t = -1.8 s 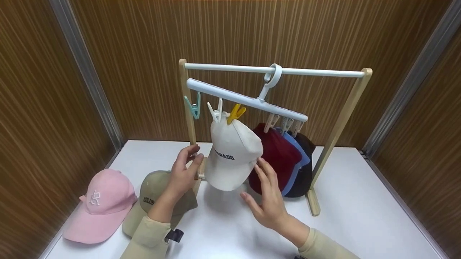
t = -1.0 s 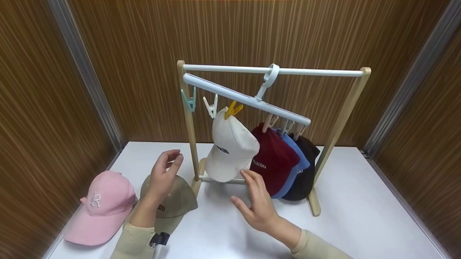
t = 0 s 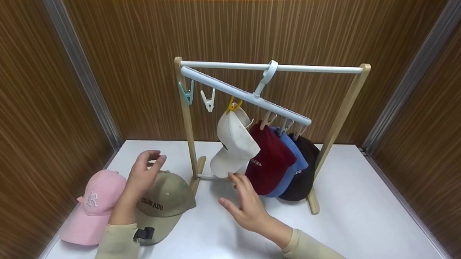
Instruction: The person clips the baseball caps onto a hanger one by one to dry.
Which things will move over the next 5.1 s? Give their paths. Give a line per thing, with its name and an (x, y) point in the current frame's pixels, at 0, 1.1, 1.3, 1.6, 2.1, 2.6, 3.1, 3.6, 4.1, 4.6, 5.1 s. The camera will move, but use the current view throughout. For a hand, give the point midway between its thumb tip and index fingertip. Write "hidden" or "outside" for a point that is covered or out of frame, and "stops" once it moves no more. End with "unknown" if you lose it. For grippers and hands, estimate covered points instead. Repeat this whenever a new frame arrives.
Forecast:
khaki baseball cap: (161, 204) (161, 204) (161, 204) (161, 204) (161, 204) (161, 204) (161, 204) (161, 204) (161, 207) (162, 211) (163, 213)
left hand: (166, 152) (162, 156) (162, 157) (162, 158) (163, 162) (163, 165) (165, 167) (164, 168) (164, 171) (165, 175) (165, 176)
right hand: (228, 184) (207, 185) (206, 185) (202, 184) (199, 186) (195, 185) (191, 185) (189, 186) (188, 190) (188, 193) (188, 198)

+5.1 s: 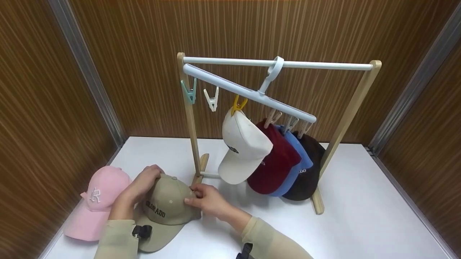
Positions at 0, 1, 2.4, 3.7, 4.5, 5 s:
khaki baseball cap: (164, 210) (169, 213) (171, 208) (176, 201) (179, 196) (183, 194)
left hand: (168, 173) (167, 175) (167, 171) (165, 164) (166, 158) (169, 157)
right hand: (190, 195) (197, 191) (195, 186) (197, 181) (202, 176) (205, 173)

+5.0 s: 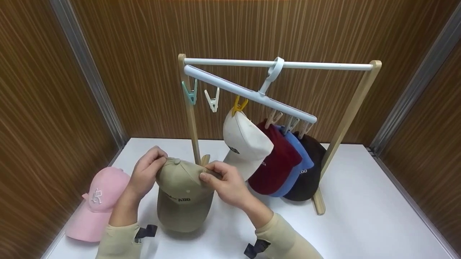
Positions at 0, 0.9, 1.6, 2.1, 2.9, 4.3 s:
khaki baseball cap: (184, 194) (190, 192) (195, 187) (200, 183) (208, 180) (218, 175)
left hand: (170, 158) (175, 155) (181, 150) (186, 146) (193, 143) (204, 136)
right hand: (206, 174) (212, 169) (219, 165) (225, 162) (233, 158) (246, 151)

